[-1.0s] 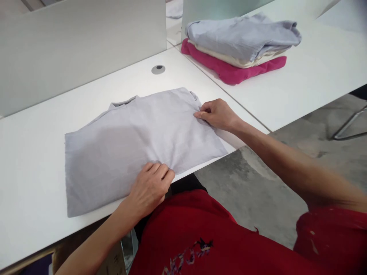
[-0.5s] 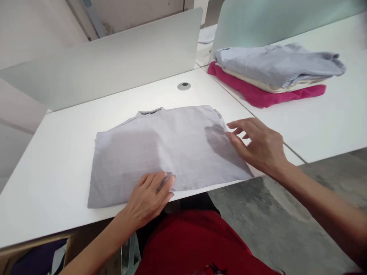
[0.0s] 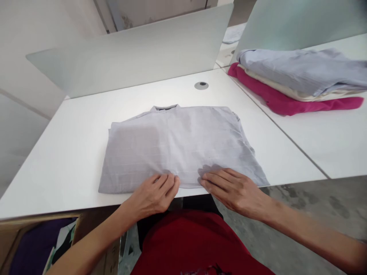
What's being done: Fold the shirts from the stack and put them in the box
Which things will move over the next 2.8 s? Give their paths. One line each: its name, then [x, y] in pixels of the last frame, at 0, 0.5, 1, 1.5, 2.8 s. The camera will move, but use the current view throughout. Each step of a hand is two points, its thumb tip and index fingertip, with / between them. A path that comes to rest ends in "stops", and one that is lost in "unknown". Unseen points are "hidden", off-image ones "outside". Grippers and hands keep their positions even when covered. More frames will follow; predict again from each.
left hand: [170, 186]/[178, 179] [175, 193]/[183, 187] [174, 171]/[183, 159] [157, 118]/[159, 113] [158, 120]/[162, 115]
right hand: [211, 186]/[200, 184] [212, 189]/[202, 184] [236, 149]/[236, 139] [232, 143]/[244, 141] [228, 144]/[232, 141]

